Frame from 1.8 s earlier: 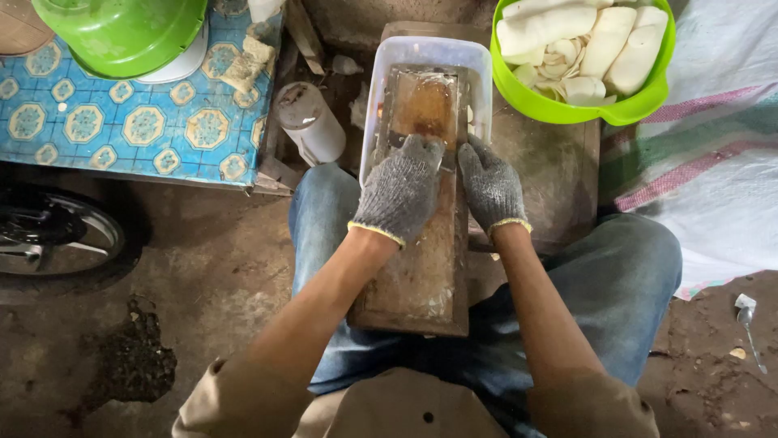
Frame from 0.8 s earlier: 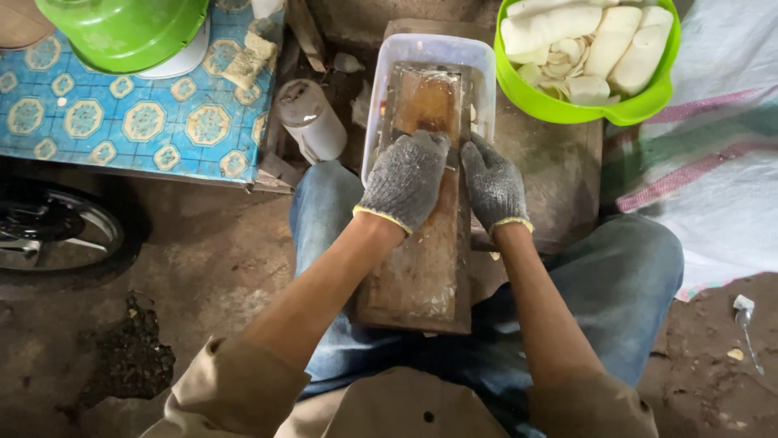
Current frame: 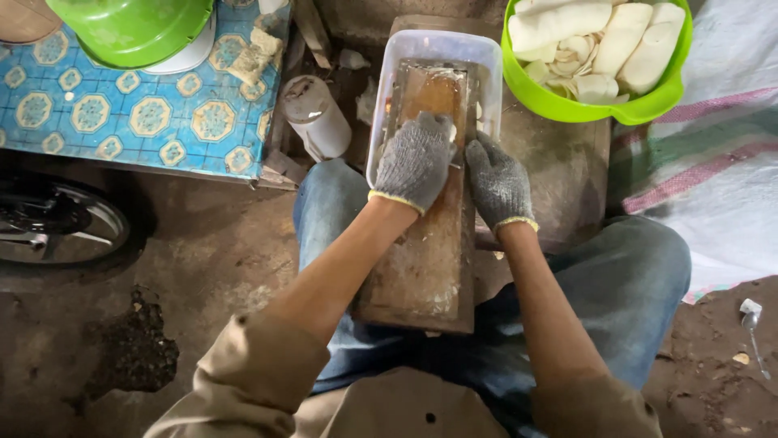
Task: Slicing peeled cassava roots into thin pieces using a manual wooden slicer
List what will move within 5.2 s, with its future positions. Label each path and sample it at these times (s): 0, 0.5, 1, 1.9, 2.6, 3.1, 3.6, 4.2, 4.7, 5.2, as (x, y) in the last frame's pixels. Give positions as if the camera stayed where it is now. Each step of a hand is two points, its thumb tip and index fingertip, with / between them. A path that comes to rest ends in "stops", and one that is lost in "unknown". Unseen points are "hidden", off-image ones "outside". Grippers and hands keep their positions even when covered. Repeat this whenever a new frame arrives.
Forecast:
small peeled white cassava piece: (452, 133) (450, 88) hidden hidden hidden hidden hidden hidden hidden hidden
left hand: (448, 144)/(438, 131) (444, 94)/(445, 78) (454, 84)/(439, 75) (447, 102)/(446, 90) (453, 148)/(443, 134) (437, 182)/(439, 166) (433, 202)/(442, 181) (446, 163)/(446, 162) (440, 157)/(438, 147) (442, 143)/(437, 141)

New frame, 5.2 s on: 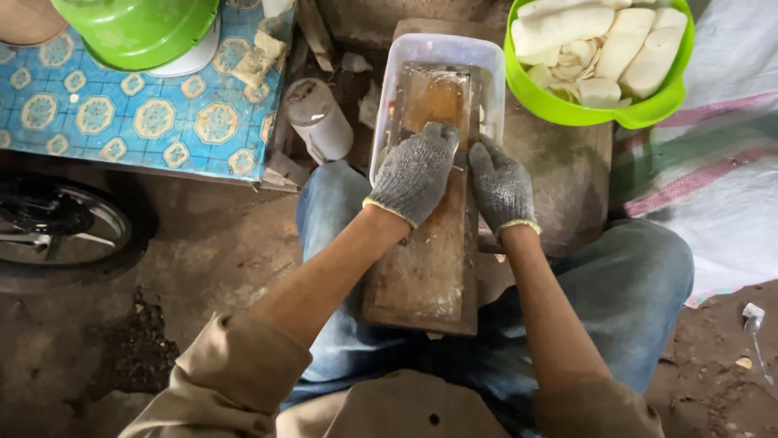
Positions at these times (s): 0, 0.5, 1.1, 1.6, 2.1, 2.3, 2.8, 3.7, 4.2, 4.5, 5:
small peeled white cassava piece: hidden hidden (450, 87) (452, 81) hidden hidden hidden (451, 162) (449, 180) (443, 191) (444, 174)
left hand: (444, 144)/(439, 142) (455, 103)/(445, 107) (441, 91)/(445, 80) (447, 87)/(445, 74) (455, 95)/(447, 87) (453, 102)/(446, 93) (447, 129)/(441, 132) (453, 165)/(443, 162) (435, 190)/(437, 178) (436, 202)/(433, 183) (429, 183)/(434, 168)

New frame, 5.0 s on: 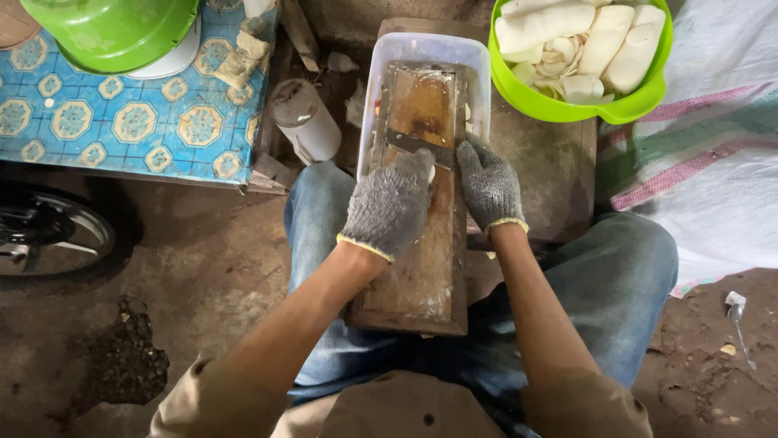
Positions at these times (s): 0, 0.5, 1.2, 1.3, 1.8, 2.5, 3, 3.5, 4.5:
small peeled white cassava piece: (432, 174) (435, 152) (436, 147) (437, 147) (444, 129) hidden hidden hidden (444, 118)
left hand: (417, 184)/(421, 168) (433, 165)/(429, 147) (431, 156)/(429, 138) (440, 142)/(427, 142) (436, 140)/(432, 123) (436, 121)/(428, 108) (438, 114)/(434, 102) (442, 116)/(434, 97) (443, 131)/(433, 121)

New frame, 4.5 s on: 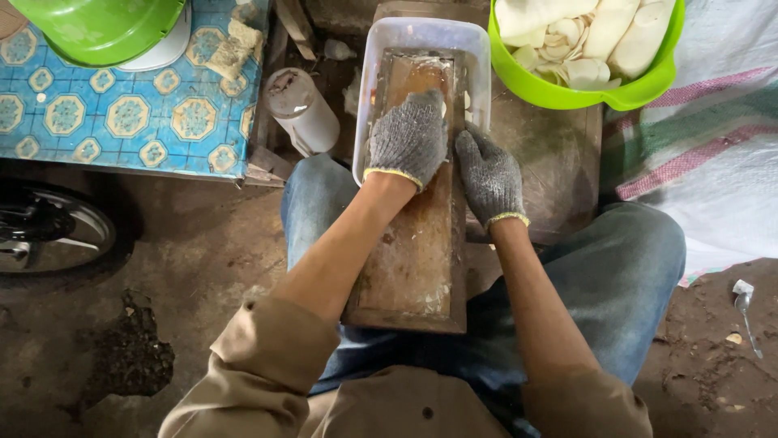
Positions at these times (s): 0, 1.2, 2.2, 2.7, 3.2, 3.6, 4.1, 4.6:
small peeled white cassava piece: (442, 109) (441, 128) (431, 179) (434, 167) (440, 148) (443, 143) (446, 131) hidden
left hand: (441, 122)/(431, 113) (443, 142)/(433, 123) (424, 192)/(419, 168) (424, 180)/(424, 154) (436, 164)/(427, 140) (442, 156)/(434, 138) (438, 140)/(433, 124) (441, 105)/(433, 122)

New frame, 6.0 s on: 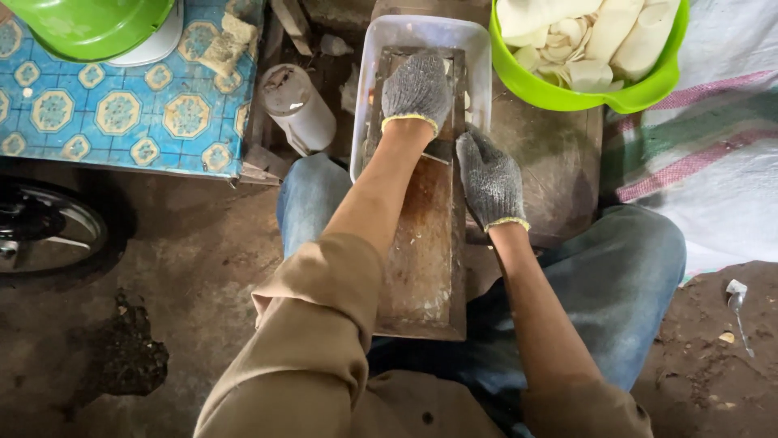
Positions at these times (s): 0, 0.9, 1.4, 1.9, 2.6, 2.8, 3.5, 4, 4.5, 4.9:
small peeled white cassava piece: hidden (439, 111) (434, 140) (433, 170) (434, 159) (431, 149) (436, 106) (439, 84) (442, 63) hidden
left hand: (439, 78)/(437, 75) (441, 112)/(431, 117) (437, 154)/(426, 141) (431, 190)/(422, 172) (414, 167)/(417, 156) (412, 156)/(413, 142) (421, 112)/(417, 97) (425, 86)/(411, 67) (427, 62)/(426, 53) (435, 61)/(439, 42)

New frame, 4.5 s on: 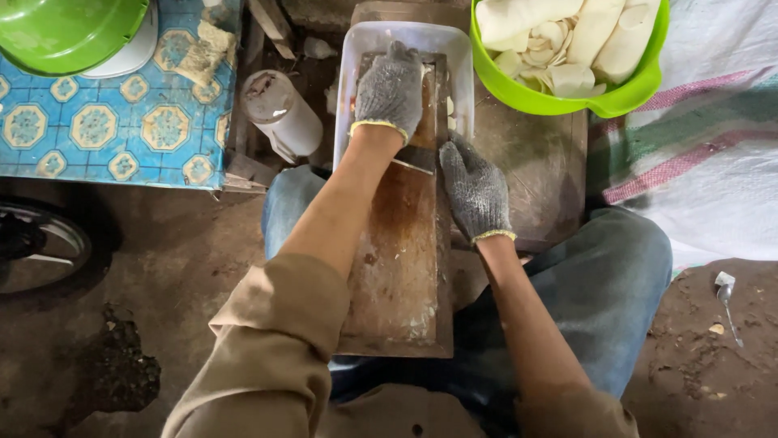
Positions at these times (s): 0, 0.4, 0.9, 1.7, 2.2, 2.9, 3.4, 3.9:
left hand: (407, 70)/(406, 61) (415, 69)/(418, 50) (413, 98)/(413, 79) (410, 155)/(416, 128) (406, 177)/(415, 146) (402, 214)/(406, 193) (405, 198)/(418, 167) (428, 163)/(429, 164)

